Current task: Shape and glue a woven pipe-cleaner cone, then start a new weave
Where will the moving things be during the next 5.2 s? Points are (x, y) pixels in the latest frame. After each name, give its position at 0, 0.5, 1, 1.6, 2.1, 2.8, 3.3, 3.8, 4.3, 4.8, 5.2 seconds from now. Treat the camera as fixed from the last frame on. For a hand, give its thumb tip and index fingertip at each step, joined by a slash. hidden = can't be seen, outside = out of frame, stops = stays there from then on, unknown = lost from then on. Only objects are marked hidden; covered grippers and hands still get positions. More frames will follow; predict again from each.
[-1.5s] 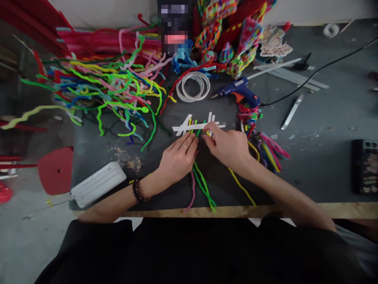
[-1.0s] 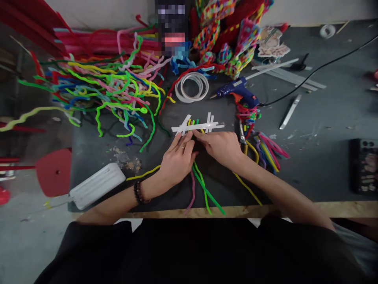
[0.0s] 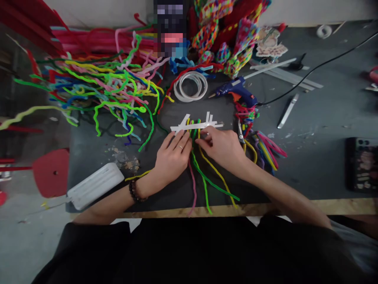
left hand: (189, 149)/(195, 140) (193, 151)/(196, 140) (180, 148)/(186, 140) (185, 146)/(187, 135) (187, 146)/(188, 138) (184, 147)/(193, 136) (188, 145)/(194, 137) (191, 149)/(198, 135) (184, 149)/(191, 139) (190, 149)/(199, 137) (193, 155)/(198, 144)
right hand: (200, 139)/(202, 135) (196, 134)/(196, 132) (195, 134)/(195, 133) (197, 143)/(195, 134) (197, 142)/(195, 134) (198, 142)/(196, 134) (203, 143)/(197, 132) (202, 148)/(196, 131) (201, 152)/(197, 139) (205, 138)/(199, 134) (201, 139)/(191, 137)

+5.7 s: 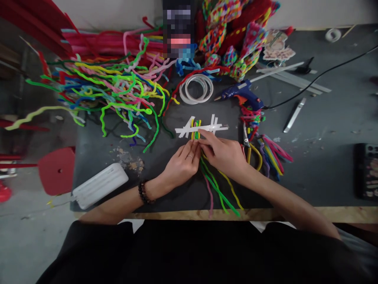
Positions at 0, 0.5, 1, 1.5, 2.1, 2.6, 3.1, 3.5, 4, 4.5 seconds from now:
taped bundle of yellow, green and pink pipe cleaners: (206, 166) (206, 167) (206, 168) (199, 170) (200, 171) (200, 170) (201, 171) (202, 172) (203, 165) (203, 165)
lime green pipe cleaner: (120, 107) (120, 107) (120, 107) (120, 107) (120, 107) (120, 107) (119, 106) (119, 76) (173, 152) (169, 151)
right hand: (206, 144)/(199, 131) (207, 144)/(198, 134) (208, 164)/(211, 160) (204, 169)/(204, 165) (183, 130)/(186, 132) (156, 106)/(155, 105) (149, 114)/(143, 110) (183, 102)/(188, 102) (201, 140)/(204, 140) (213, 127)/(202, 124)

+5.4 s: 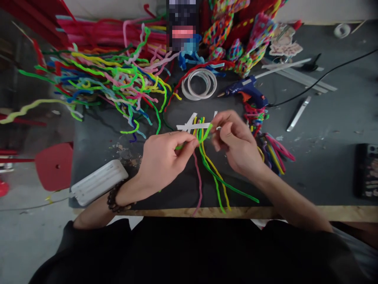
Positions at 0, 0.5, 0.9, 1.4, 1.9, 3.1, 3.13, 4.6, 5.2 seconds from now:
lime green pipe cleaner: (170, 151) (173, 154) (171, 149) (178, 153) (186, 152) (203, 151) (203, 152) (207, 136) (213, 141)
left hand: (197, 142)/(196, 146) (197, 146)/(196, 148) (191, 139)/(192, 141) (193, 139)/(203, 139) (193, 144)/(199, 152) (207, 155)/(214, 157) (208, 156)/(213, 159) (206, 144)/(202, 150) (206, 152)/(204, 159)
right hand: (223, 124)/(215, 126) (212, 130)/(207, 129) (211, 136)/(216, 138) (225, 117)/(227, 121) (224, 115)/(228, 122) (240, 105)/(245, 108) (239, 106)/(245, 109) (243, 102)/(219, 113) (245, 97)/(241, 104)

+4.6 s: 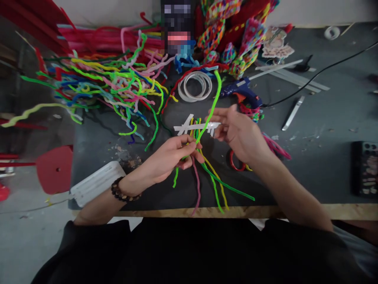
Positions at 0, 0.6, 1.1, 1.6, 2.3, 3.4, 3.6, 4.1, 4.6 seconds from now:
lime green pipe cleaner: (201, 136) (207, 141) (204, 131) (206, 117) (231, 112) (236, 112) (245, 106) (250, 101) (259, 96)
left hand: (201, 144)/(197, 150) (202, 152)/(199, 159) (200, 145)/(198, 151) (199, 148)/(196, 152) (198, 140)/(197, 151) (202, 151)/(202, 158) (203, 152)/(205, 159) (200, 150)/(201, 152) (200, 154)/(201, 154)
right hand: (234, 103)/(213, 114) (236, 98)/(234, 105) (204, 132)/(199, 136) (199, 142)/(199, 140) (207, 132)/(209, 135) (211, 126)/(216, 131) (216, 118)/(221, 125) (224, 110)/(228, 117) (230, 107)/(232, 116)

